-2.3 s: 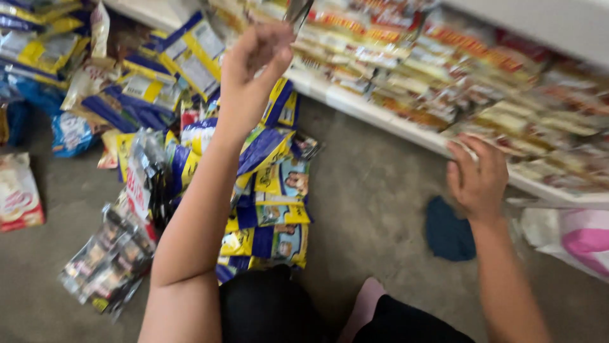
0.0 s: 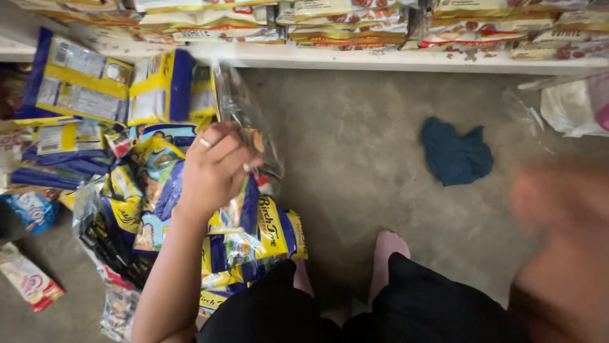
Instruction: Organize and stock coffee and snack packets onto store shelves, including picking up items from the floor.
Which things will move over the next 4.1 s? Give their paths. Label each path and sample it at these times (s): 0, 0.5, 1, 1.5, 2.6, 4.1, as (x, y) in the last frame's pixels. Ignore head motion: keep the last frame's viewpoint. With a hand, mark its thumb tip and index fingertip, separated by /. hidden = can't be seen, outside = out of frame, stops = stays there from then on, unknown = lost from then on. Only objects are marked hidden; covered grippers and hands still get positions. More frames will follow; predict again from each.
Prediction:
dark blue cleaning cloth: (455, 152) (472, 139) (369, 136) (375, 161) (401, 126) (416, 174)
black Kopiko coffee promo pack: (245, 119) (364, 186) (368, 166) (366, 159) (351, 164) (394, 187)
left hand: (261, 159)/(251, 155) (297, 148)/(301, 152) (323, 174)/(317, 173) (322, 169)/(319, 169) (324, 209)/(328, 199) (346, 160)/(353, 147)
right hand: (544, 190)/(540, 164) (465, 143)/(472, 121) (367, 158)/(377, 136) (373, 182)/(366, 164) (392, 143)/(403, 128) (409, 193)/(420, 179)

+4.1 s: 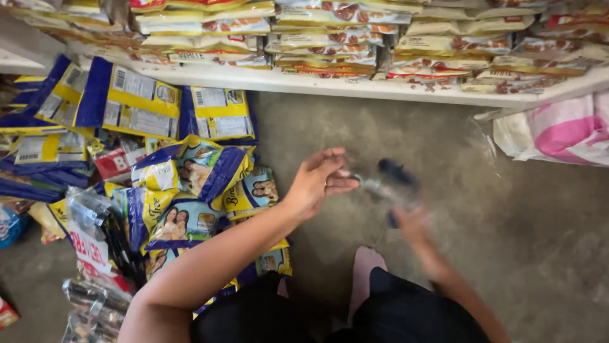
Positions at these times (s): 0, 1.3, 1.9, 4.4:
dark blue cleaning cloth: (398, 181) (382, 140) (443, 153) (443, 153)
black Kopiko coffee promo pack: (379, 188) (348, 179) (346, 169) hidden
left hand: (336, 161)/(342, 152) (297, 153)/(291, 146) (325, 184)/(312, 164) unknown
right hand: (392, 199)/(402, 186) (378, 157)/(386, 139) (374, 178)/(379, 162) unknown

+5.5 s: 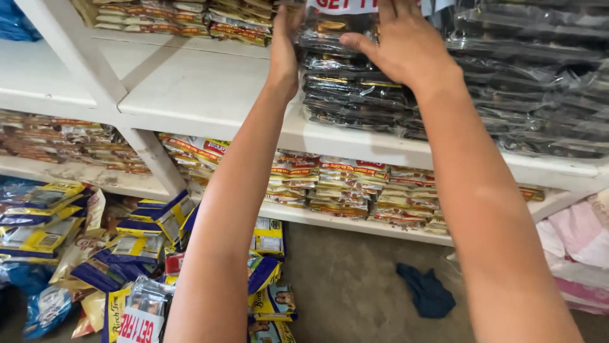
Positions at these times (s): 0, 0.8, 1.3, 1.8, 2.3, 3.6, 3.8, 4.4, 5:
dark blue cleaning cloth: (427, 291) (427, 291) (427, 291) (427, 291) (378, 308) (365, 307) (389, 289) (327, 312) (351, 275)
black Kopiko coffee promo pack: (143, 314) (143, 314) (143, 314) (143, 314) (143, 314) (212, 279) (309, 294) (356, 316) (347, 325)
left hand: (280, 10)/(313, 1) (276, 20)/(306, 15) (237, 139)/(240, 122) (168, 275)/(163, 265) (202, 313)/(176, 291) (181, 296)/(178, 288) (288, 288)/(289, 283) (326, 309)/(320, 305) (320, 309)/(317, 305)
right hand: (344, 42)/outside (355, 63)/(382, 6) (322, 241)/(309, 226) (429, 289)/(433, 280) (377, 312)/(387, 287) (382, 318)/(380, 292) (397, 296)/(403, 283) (343, 340)/(335, 327) (355, 313)/(354, 300)

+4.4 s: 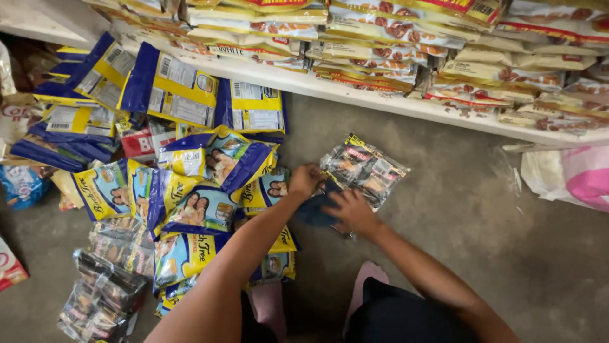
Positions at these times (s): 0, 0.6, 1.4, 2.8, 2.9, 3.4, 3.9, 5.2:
dark blue cleaning cloth: (319, 207) (355, 165) (339, 183) hidden hidden hidden hidden hidden
black Kopiko coffee promo pack: (360, 179) (351, 187) (363, 176) (356, 140) hidden hidden hidden hidden
left hand: (325, 178)/(319, 173) (318, 178)/(316, 173) (330, 214)/(333, 211) (355, 227)/(374, 220) (341, 309)/(376, 293) unknown
right hand: (342, 213)/(333, 201) (358, 185)/(359, 172) (351, 194)/(348, 177) (393, 169)/(401, 147) unknown

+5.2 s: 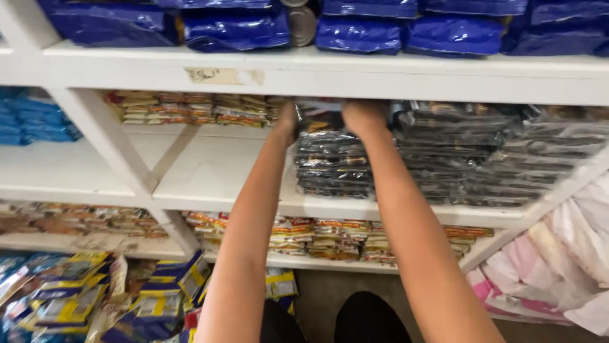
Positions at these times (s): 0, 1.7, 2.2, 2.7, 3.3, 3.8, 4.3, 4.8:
dark blue cleaning cloth: (359, 312) (359, 312) (316, 332) outside (152, 330) (134, 339) (134, 335) outside
right hand: (349, 103)/(353, 102) (377, 330)/(376, 325) (348, 340)/(350, 322) (272, 285)/(262, 271) (244, 253)/(237, 238) (253, 258)/(252, 236) (254, 257)/(250, 232) (217, 289)/(204, 267)

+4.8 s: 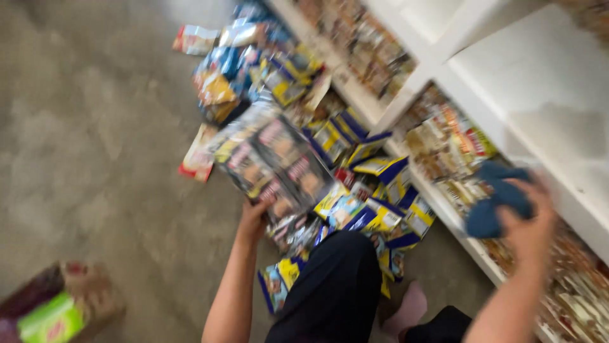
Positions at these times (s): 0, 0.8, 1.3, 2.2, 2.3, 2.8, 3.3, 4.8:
dark blue cleaning cloth: (499, 200) (447, 192) (456, 214) (413, 171) (356, 214) (477, 257) (546, 266) (539, 262)
black Kopiko coffee promo pack: (274, 164) (392, 212) (404, 184) (374, 217) (375, 203) (367, 239) (460, 273) outside
left hand: (273, 199)/(265, 179) (378, 237)/(386, 212) (378, 204)/(386, 188) (352, 258)/(337, 236) (335, 266)/(322, 242) (298, 268)/(306, 235) (436, 264)/(451, 231) outside
right hand: (493, 208)/(503, 181) (423, 207)/(455, 188) (425, 240)/(441, 222) (396, 193)/(413, 180) (367, 227)/(381, 199) (448, 258)/(458, 235) (527, 280)/(536, 255) (511, 271)/(547, 251)

